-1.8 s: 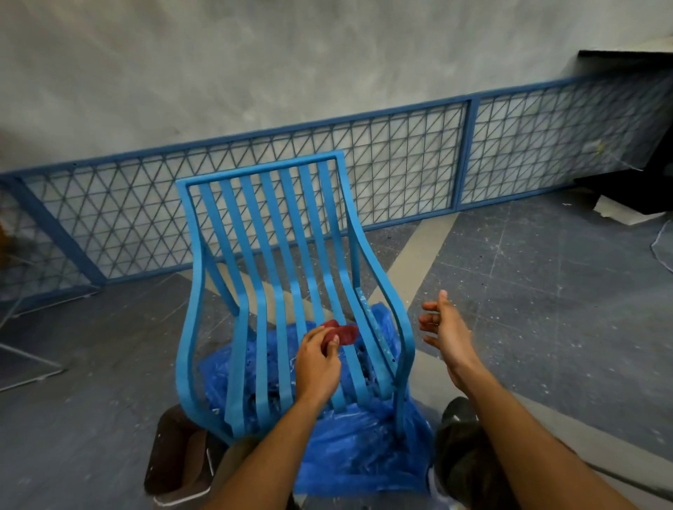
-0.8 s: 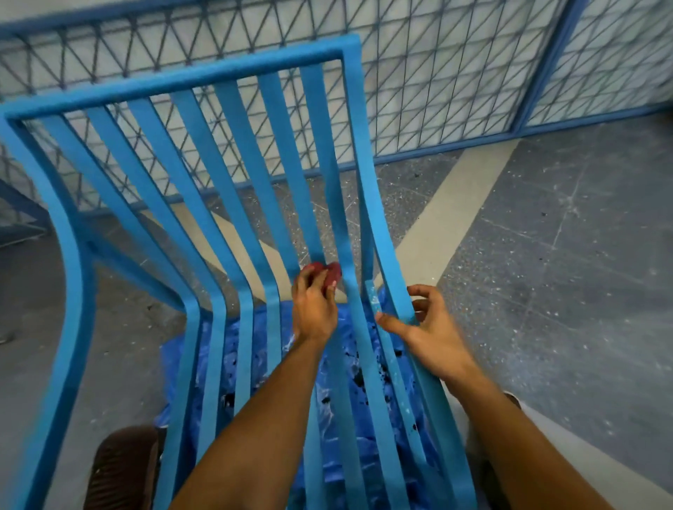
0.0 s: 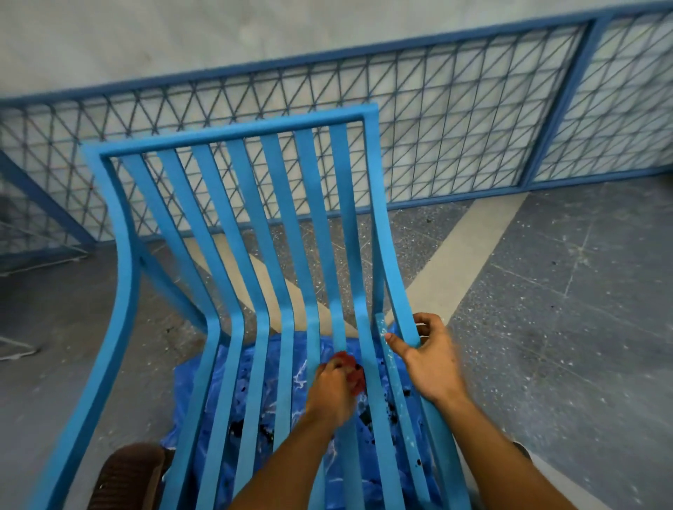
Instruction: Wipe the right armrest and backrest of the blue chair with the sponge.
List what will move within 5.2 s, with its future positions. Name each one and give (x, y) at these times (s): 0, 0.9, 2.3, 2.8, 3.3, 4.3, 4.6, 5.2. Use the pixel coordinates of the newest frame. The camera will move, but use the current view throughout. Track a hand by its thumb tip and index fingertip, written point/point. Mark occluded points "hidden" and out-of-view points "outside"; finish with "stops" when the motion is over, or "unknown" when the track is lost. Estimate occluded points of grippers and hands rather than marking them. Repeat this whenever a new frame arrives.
red cleaning cloth (sponge): (349, 372) (368, 167) (432, 362) (448, 420) (437, 451) outside outside outside
left hand: (348, 381)/(349, 371) (380, 195)/(381, 166) (448, 391)/(450, 372) (458, 451)/(466, 429) (443, 485)/(454, 454) (374, 481)/(372, 485) (366, 495)/(365, 502) outside/(359, 488)
right hand: (385, 336)/(407, 320) (394, 315)/(407, 309) (482, 388)/(442, 401) (495, 441)/(431, 432) (489, 480)/(419, 458) (423, 487)/(422, 470) (426, 474)/(429, 443) outside/(380, 502)

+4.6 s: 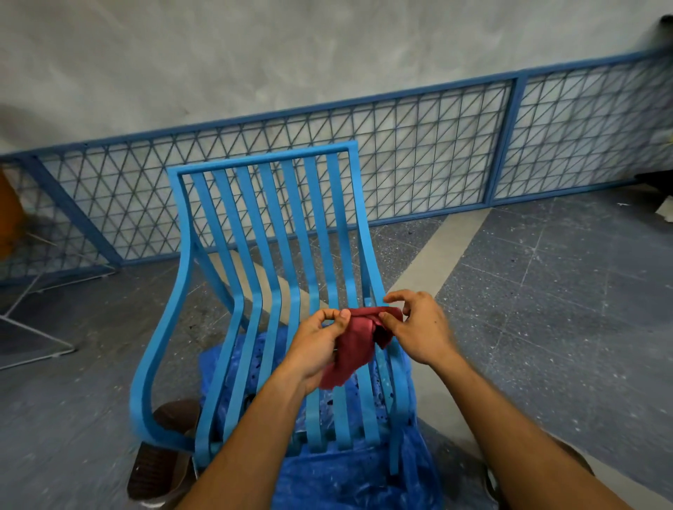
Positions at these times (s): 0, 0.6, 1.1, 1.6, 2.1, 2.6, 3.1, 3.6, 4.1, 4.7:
red cleaning cloth (sponge): (357, 343) (361, 347) (406, 317) (419, 308) (395, 299) (367, 306) (368, 307) (371, 319) (389, 335) (395, 398)
left hand: (350, 312)/(350, 320) (339, 315)/(347, 312) (372, 298)/(376, 286) (389, 252)/(389, 242) (406, 244)/(402, 241) (400, 238)/(398, 225) (383, 234)/(372, 205) stops
right hand: (381, 313)/(383, 300) (354, 351)/(358, 323) (419, 293)/(412, 283) (425, 292)/(425, 283) (392, 293)/(392, 285) (375, 306)/(370, 302) (373, 314)/(372, 302) (380, 327)/(370, 314) (394, 331)/(389, 327) (392, 406)/(382, 398)

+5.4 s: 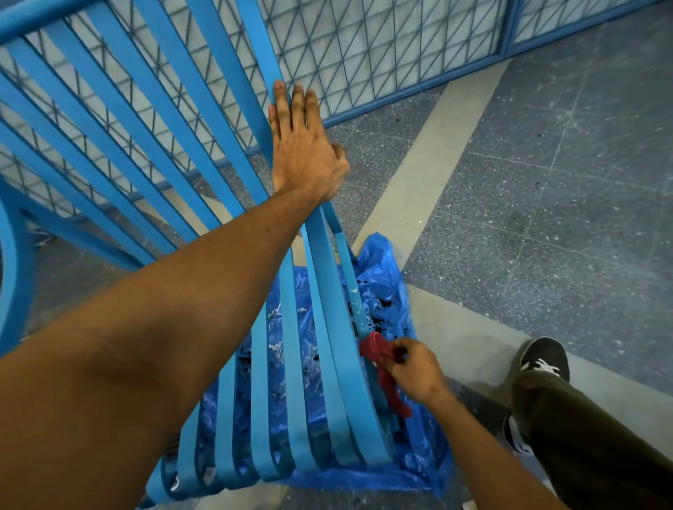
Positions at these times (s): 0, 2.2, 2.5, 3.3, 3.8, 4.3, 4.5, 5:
red cleaning cloth (sponge): (384, 365) hidden (341, 242) (349, 258) (363, 308) (366, 373) (364, 395) (408, 374)
left hand: (335, 141)/(304, 89) (349, 146)/(314, 99) (351, 145)/(316, 101) (350, 147)/(317, 106) (349, 145)/(316, 107) (343, 143)/(318, 112) (327, 172)/(304, 141) (222, 342)/(201, 306)
right hand: (381, 359)/(384, 355) (336, 288)/(337, 276) (342, 248)/(335, 237) (348, 289)/(333, 278) (356, 340)/(345, 325) (376, 393)/(358, 386) (386, 396)/(370, 389) (420, 384)/(418, 370)

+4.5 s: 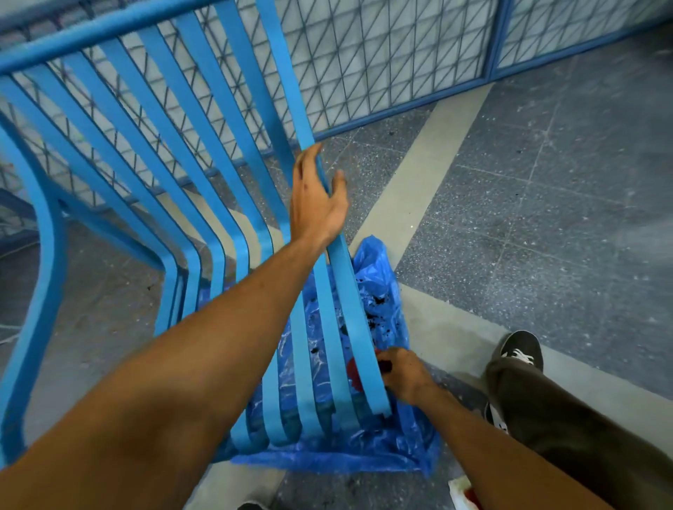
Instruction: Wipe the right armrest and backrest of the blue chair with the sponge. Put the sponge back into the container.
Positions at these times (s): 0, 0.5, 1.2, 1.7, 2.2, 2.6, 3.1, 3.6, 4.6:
red cleaning cloth (sponge): (363, 371) (403, 346) (393, 384) outside outside outside outside outside outside
left hand: (339, 172)/(320, 146) (255, 304)/(236, 276) (234, 494)/(220, 450) outside outside outside outside outside outside/(28, 491)
right hand: (382, 372)/(368, 366) (413, 355)/(412, 342) (427, 397)/(420, 354) outside outside outside outside outside (52, 495)/(43, 496)

